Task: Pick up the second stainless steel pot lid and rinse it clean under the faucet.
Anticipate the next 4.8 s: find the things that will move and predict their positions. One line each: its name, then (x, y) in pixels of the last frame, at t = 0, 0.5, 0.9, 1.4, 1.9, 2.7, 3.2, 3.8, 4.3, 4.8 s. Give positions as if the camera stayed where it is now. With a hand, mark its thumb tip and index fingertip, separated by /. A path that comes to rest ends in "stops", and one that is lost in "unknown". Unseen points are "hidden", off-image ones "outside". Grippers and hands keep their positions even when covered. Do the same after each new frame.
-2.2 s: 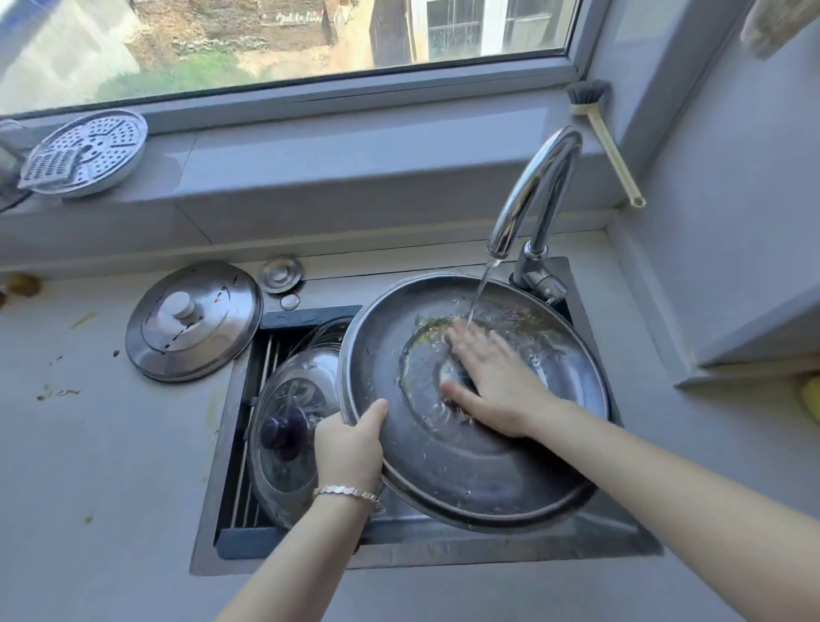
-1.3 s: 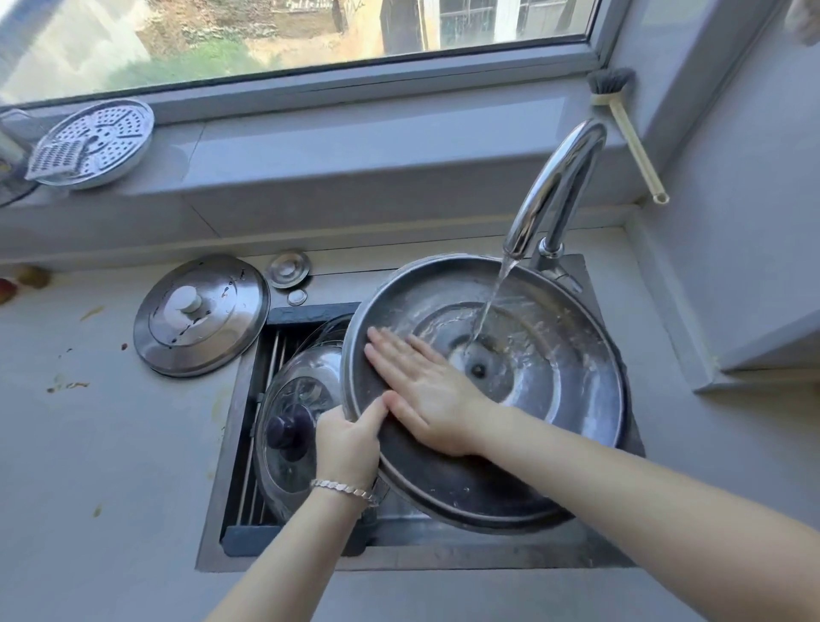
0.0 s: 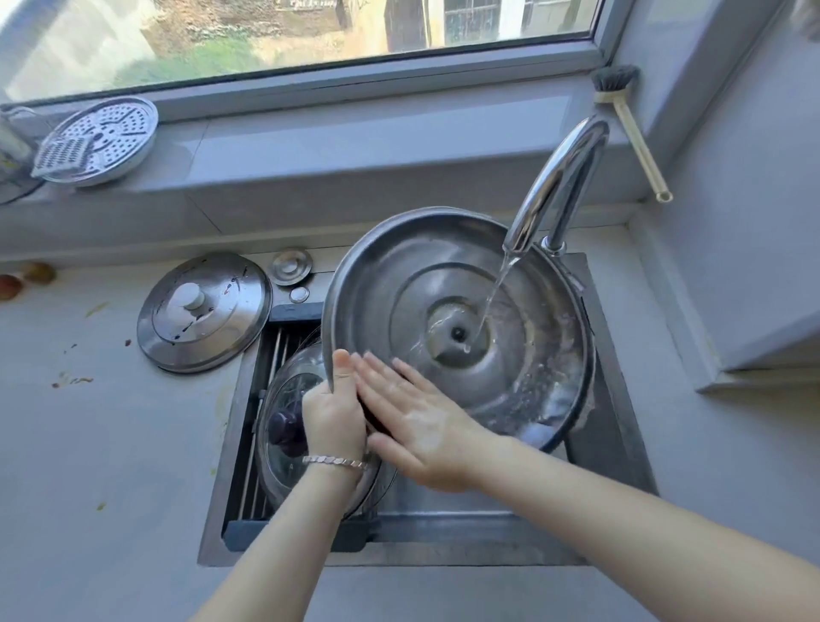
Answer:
large steel pot lid with black knob: (459, 336) (460, 361) (510, 414) (542, 441) (488, 394) (480, 383) (464, 356) (468, 380) (435, 336) (435, 346)
left hand: (340, 347)/(367, 389) (388, 354)/(381, 414) (474, 398)/(484, 418) (501, 392)/(483, 433) (407, 337)/(413, 387) (392, 329)/(404, 382) (375, 325)/(375, 388) (383, 333)/(383, 393) (315, 328)/(346, 347) (319, 340)/(357, 361)
right hand: (366, 432)/(351, 366) (485, 477)/(485, 400) (536, 480)/(497, 440) (540, 395)/(486, 386) (459, 330)/(484, 290) (427, 294)/(461, 262) (518, 278)/(504, 312) (473, 247)/(500, 282) (457, 379)/(468, 320) (454, 365)/(478, 316)

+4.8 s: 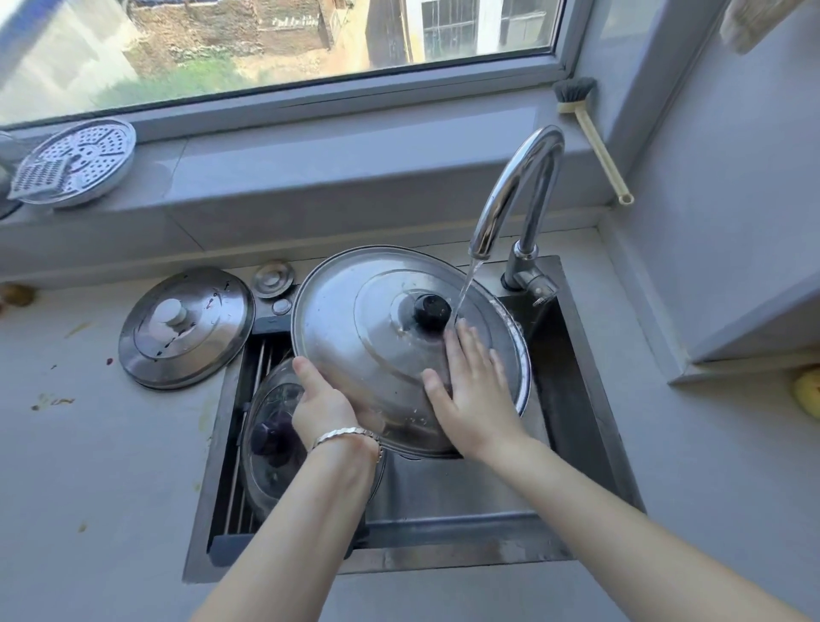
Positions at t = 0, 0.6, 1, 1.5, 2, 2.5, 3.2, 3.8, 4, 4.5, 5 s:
large steel pot lid with black knob: (410, 349) (417, 353) (459, 373) (407, 358) (469, 389) (486, 356) (425, 420) (541, 410) (528, 408) (429, 400) (471, 339)
left hand: (294, 347)/(334, 367) (301, 363)/(325, 389) (337, 361)/(370, 377) (306, 353)/(344, 367) (353, 393)/(370, 389) (374, 380)/(412, 387) (375, 364)/(372, 378) (424, 416)/(430, 432) (418, 411)/(424, 434) (332, 317)/(336, 336) (356, 336)/(364, 361)
right hand: (429, 367)/(452, 319) (436, 389)/(425, 338) (358, 380)/(346, 337) (483, 450)/(460, 439) (571, 347)/(558, 353) (600, 307)/(580, 322) (459, 374)/(466, 351) (564, 325)/(551, 314) (598, 333)/(587, 321) (511, 411)/(501, 396) (565, 278)/(553, 271)

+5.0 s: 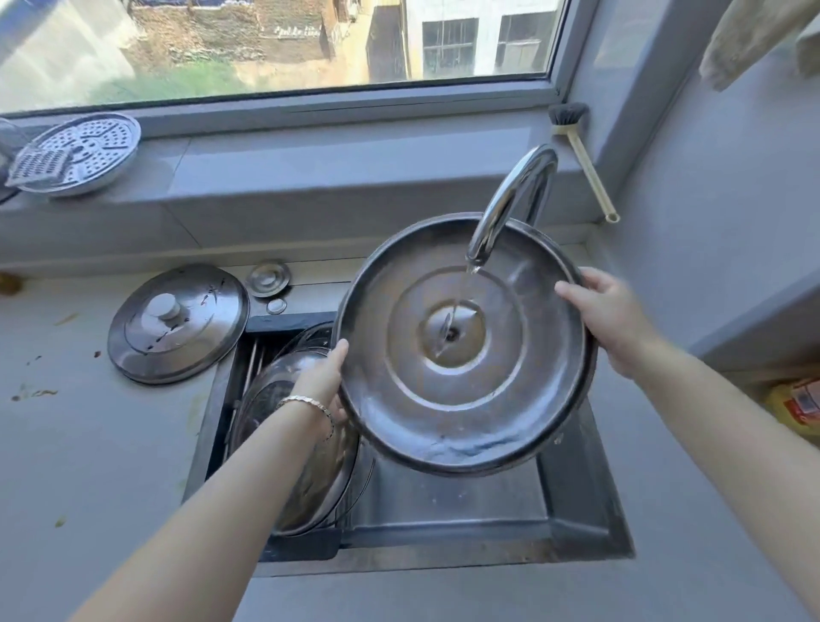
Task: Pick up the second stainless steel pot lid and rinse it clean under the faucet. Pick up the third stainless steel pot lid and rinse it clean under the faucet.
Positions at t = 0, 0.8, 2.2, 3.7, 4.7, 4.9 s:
large steel pot lid with black knob: (464, 342) (395, 380) (471, 406) (280, 388) (282, 412) (282, 412)
left hand: (352, 336)/(358, 360) (310, 322)/(301, 347) (364, 400)/(363, 407) (218, 437)/(231, 438) (158, 302)/(169, 303) (167, 296)/(168, 287)
right hand: (554, 287)/(544, 280) (502, 318)/(518, 303) (471, 365)/(471, 364) (324, 341)/(360, 330) (256, 327)/(258, 322) (268, 326)/(262, 325)

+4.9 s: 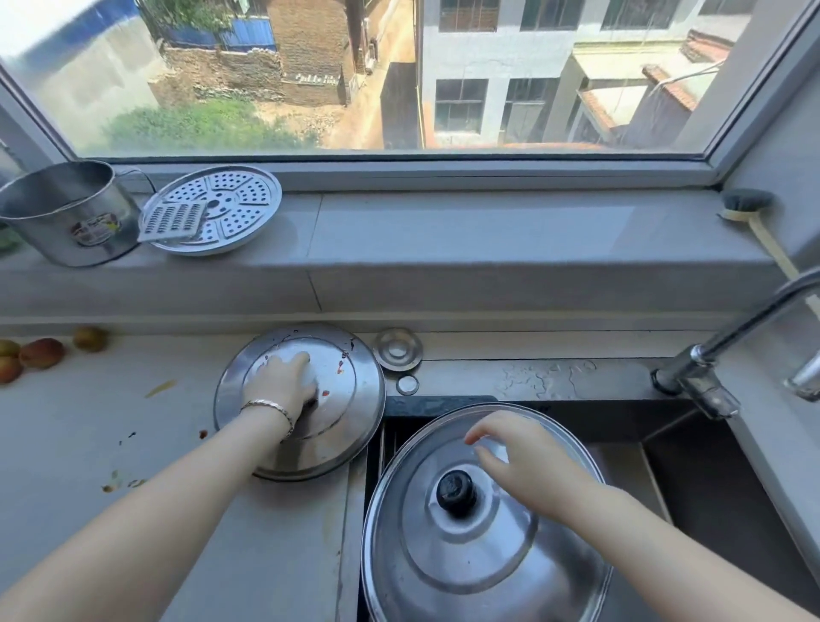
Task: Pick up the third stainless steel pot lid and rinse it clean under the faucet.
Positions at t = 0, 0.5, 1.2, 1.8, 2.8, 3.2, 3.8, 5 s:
steel pot lid with white knob: (300, 400) (574, 486) outside (733, 536) (717, 486) (720, 490) (705, 487) (724, 500)
chrome faucet handle: (714, 396) (714, 396) (714, 396) (714, 396) (723, 396) (739, 400) (777, 408) (777, 408)
left hand: (308, 377)/(302, 363) (597, 440)/(554, 385) outside/(818, 539) (666, 483)/(662, 504) (626, 436)/(652, 500) (627, 444)/(656, 505) (618, 481)/(606, 498) (637, 498)/(628, 515)
right hand: (474, 438)/(458, 433) (655, 410)/(652, 427) outside (794, 461)/(784, 477) (726, 413)/(711, 415) (728, 416)/(719, 426) (734, 541)/(675, 439) (678, 484)/(640, 411)

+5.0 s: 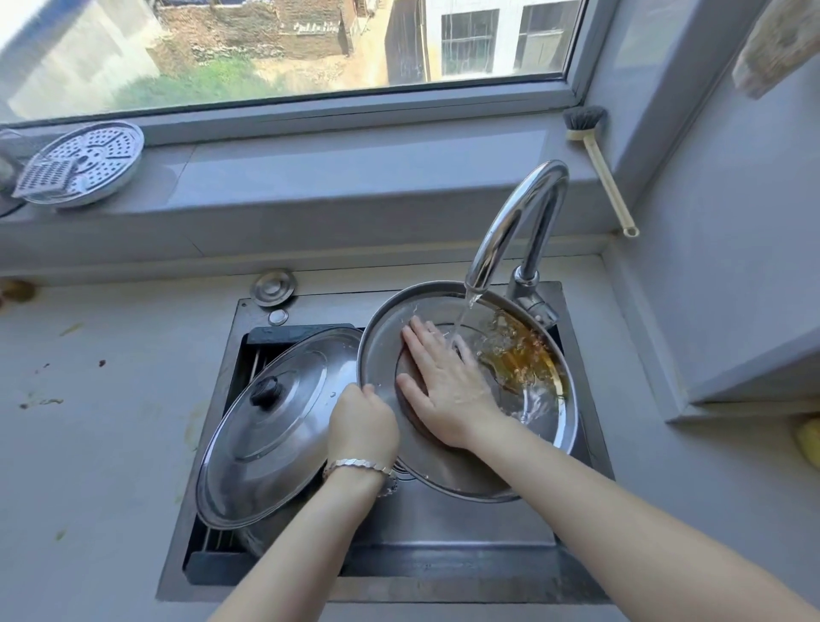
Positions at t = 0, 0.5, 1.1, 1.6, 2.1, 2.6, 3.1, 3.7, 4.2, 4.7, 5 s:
steel pot lid with white knob: (466, 390) (466, 396) (450, 404) (462, 411) (477, 399) (453, 376) (470, 372) (423, 348) (421, 366) (444, 456) (451, 426)
left hand: (362, 383)/(368, 400) (365, 394)/(369, 407) (418, 338)/(413, 338) (364, 380)/(363, 384) (371, 389)/(377, 381) (348, 381)/(362, 400) (367, 362)/(390, 388) (322, 345)/(335, 380) (322, 341)/(332, 360) (386, 351)/(380, 373) (374, 347)/(366, 368)
right hand: (398, 371)/(405, 319) (457, 352)/(506, 331) (459, 426)/(448, 423) (462, 403)/(482, 372) (391, 430)/(371, 376) (473, 335)/(497, 297) (377, 392)/(368, 336) (522, 457)/(485, 422) (506, 463)/(474, 449) (540, 367)/(491, 359) (555, 394)/(504, 362)

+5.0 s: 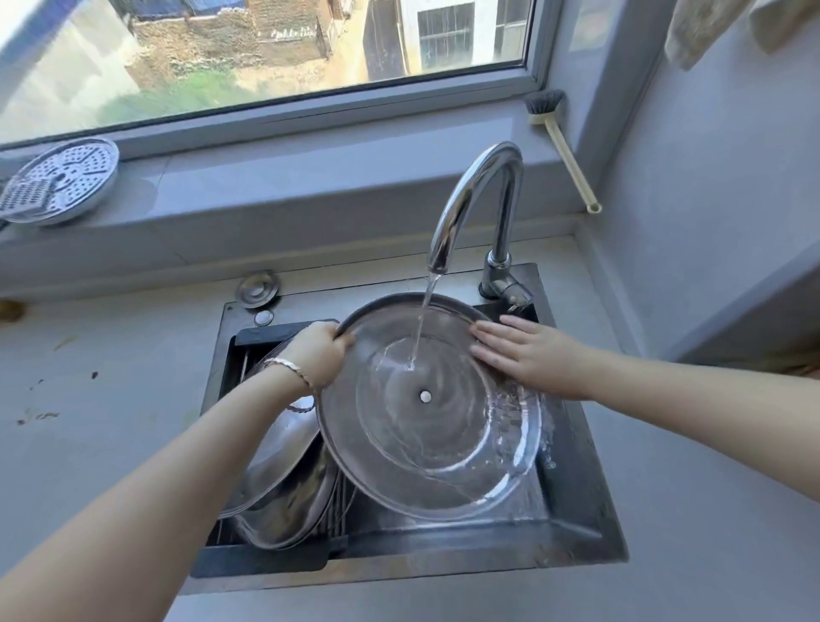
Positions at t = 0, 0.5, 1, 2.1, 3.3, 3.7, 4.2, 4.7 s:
steel pot lid with white knob: (428, 404) (458, 399) (477, 391) (438, 380) (358, 339) (369, 340) (379, 347) (427, 380)
left hand: (350, 334)/(342, 355) (388, 389)/(397, 398) (433, 369)/(415, 407) (364, 330)/(392, 361) (269, 325)/(299, 332) (282, 332)/(327, 343) (290, 334)/(331, 345) (332, 325)/(357, 353)
right hand: (530, 368)/(479, 342) (448, 449)/(453, 430) (474, 370)/(443, 352) (412, 287)/(440, 274) (394, 389)/(406, 339) (409, 345)/(433, 319) (447, 334)/(447, 341) (428, 269)/(417, 288)

